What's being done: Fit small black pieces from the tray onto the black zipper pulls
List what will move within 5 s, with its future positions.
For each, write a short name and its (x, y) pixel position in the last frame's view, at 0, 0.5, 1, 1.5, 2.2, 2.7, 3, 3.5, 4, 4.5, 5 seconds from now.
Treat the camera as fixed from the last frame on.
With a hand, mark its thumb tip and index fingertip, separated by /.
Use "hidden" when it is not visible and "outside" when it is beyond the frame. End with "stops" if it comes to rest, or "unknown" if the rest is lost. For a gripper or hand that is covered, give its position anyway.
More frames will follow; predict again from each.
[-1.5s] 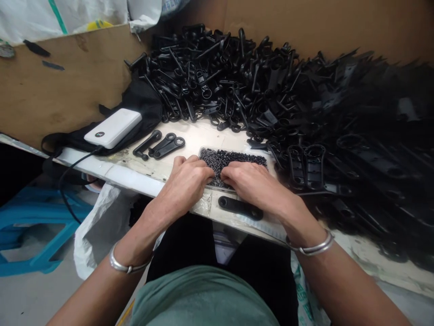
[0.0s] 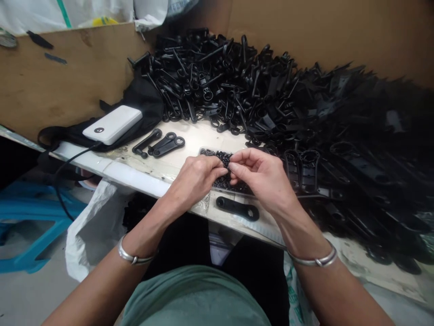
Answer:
small black pin piece: hidden hidden hidden (245, 175) (240, 184) (241, 181) (241, 182) (247, 187) (244, 188) (244, 190) (245, 193)
left hand: (225, 169)/(221, 177) (233, 173)/(237, 175) (223, 178)/(229, 179) (232, 182)/(233, 176) (240, 184)/(238, 178) (243, 184)/(242, 179) (243, 183)/(241, 179) (247, 188)/(244, 182) (247, 191)/(244, 185) (247, 193)/(245, 189) (250, 196)/(248, 191)
right hand: (228, 165)/(231, 162) (240, 168)/(241, 168) (247, 171)/(246, 174) (246, 173)/(245, 170) (248, 189)/(247, 179) (248, 186)/(243, 179) (249, 189)/(245, 181) (251, 191)/(250, 186) (247, 191)/(248, 186) (245, 193)/(246, 186) (250, 198)/(243, 193)

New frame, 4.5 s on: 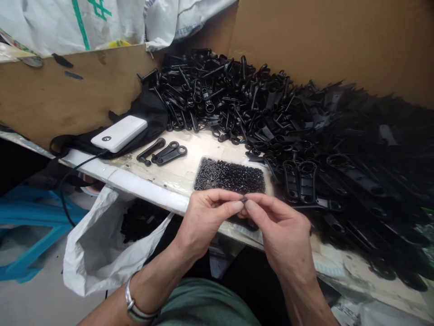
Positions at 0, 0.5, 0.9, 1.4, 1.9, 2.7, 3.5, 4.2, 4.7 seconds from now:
black zipper pull with ring end: (234, 219) (234, 219) (234, 219) (241, 217) (245, 225) stops
small black pin piece: (244, 199) (245, 203) (247, 203) (270, 228) (262, 231) hidden hidden hidden hidden
left hand: (247, 203)/(246, 198) (250, 206)/(248, 201) (247, 208)/(249, 201) (231, 217)/(233, 217) (242, 235)/(239, 231) (241, 230)/(243, 231) (237, 227)/(243, 232) (236, 227)/(246, 230) (231, 230)/(248, 235)
right hand: (246, 203)/(246, 196) (251, 207)/(243, 202) (254, 205)/(248, 206) (275, 230)/(272, 232) (266, 234)/(263, 237) (258, 233)/(258, 243) (255, 228)/(259, 242) (256, 227)/(263, 246) (272, 237)/(269, 243)

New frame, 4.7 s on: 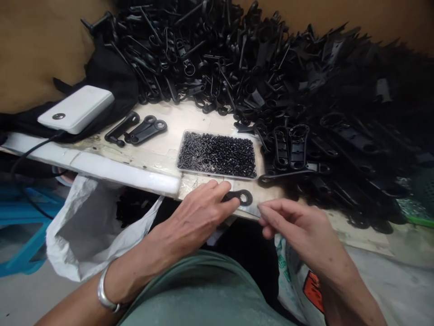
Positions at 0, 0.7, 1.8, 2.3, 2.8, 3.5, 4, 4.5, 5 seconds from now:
black zipper pull with ring end: (149, 132) (149, 132) (149, 132) (145, 133) (147, 126) (223, 199) (218, 191) stops
left hand: (218, 205)/(236, 208) (224, 209)/(241, 206) (168, 177)/(180, 170) (136, 145)/(135, 148) (130, 135)/(138, 137) (212, 201)/(223, 199) (194, 175)/(203, 179) (191, 157)/(195, 168) (200, 152)/(206, 159)
right hand: (259, 207)/(256, 212) (254, 202)/(249, 187) (353, 110)/(333, 108) unknown

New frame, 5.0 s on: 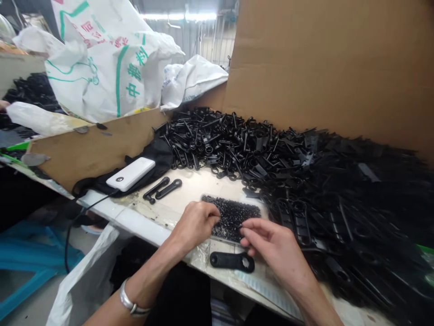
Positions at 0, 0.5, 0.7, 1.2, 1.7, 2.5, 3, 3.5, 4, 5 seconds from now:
black zipper pull with ring end: (232, 261) (232, 261) (232, 261) (232, 261) (232, 261) (239, 266) (238, 266) (238, 266) (240, 266) (245, 265)
small black pin piece: (241, 227) (247, 237) (248, 246) (247, 246) (249, 245) (253, 270) hidden hidden hidden hidden
left hand: (217, 218)/(222, 224) (234, 232)/(231, 226) (244, 242)/(240, 235) (250, 250)/(244, 242) (251, 249)/(248, 244) (234, 272)/(237, 276) (232, 273)/(236, 282) (228, 273)/(242, 279) (226, 268)/(236, 277) (228, 277)/(253, 274)
right hand: (242, 228)/(240, 229) (249, 241)/(247, 237) (252, 248)/(252, 241) (249, 248)/(249, 241) (253, 248)/(250, 246) (261, 274)/(255, 277) (252, 277)/(254, 292) (251, 268)/(257, 287) (262, 275)/(251, 279) (264, 269)/(258, 252)

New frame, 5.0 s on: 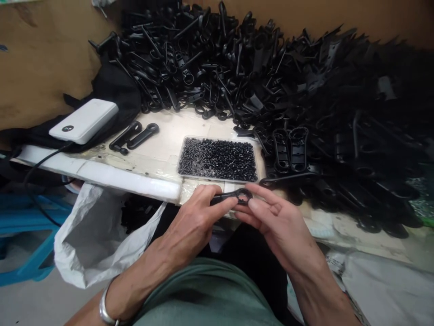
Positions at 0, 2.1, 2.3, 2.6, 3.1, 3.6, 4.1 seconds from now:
black zipper pull with ring end: (143, 136) (141, 131) (159, 127) (232, 208) (219, 203) (216, 198) (216, 198)
left hand: (214, 208)/(239, 202) (131, 141)/(134, 140) (144, 152)/(146, 148) (208, 227)/(214, 214) (193, 203)/(211, 210) (187, 173)/(195, 178) (198, 167)/(196, 178)

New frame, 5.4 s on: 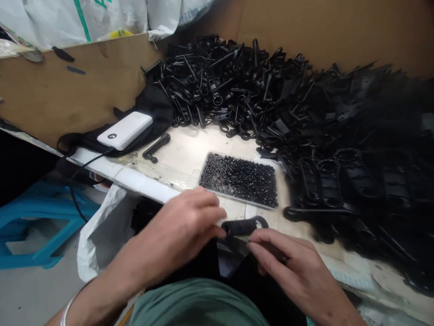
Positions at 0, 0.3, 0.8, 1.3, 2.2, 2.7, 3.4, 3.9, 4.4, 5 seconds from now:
small black pin piece: (248, 241) (240, 232) (255, 230) (271, 227) (263, 210) (275, 212) (270, 222) (268, 223) (269, 221) (242, 178)
left hand: (224, 220)/(225, 220) (226, 228)/(229, 233) (217, 175)/(216, 184) (218, 173)/(220, 182) (266, 204)/(259, 196) (248, 175)/(253, 168) (221, 167)/(220, 175) (224, 170)/(222, 177) (218, 170)/(223, 171) (238, 183)/(239, 182)
right hand: (252, 244)/(249, 251) (243, 235)/(243, 243) (256, 232)/(261, 231) (269, 232)/(276, 229) (263, 214)/(268, 215) (273, 216)/(279, 209) (270, 228)/(271, 220) (268, 227)/(266, 220) (271, 224)/(266, 216) (242, 175)/(241, 176)

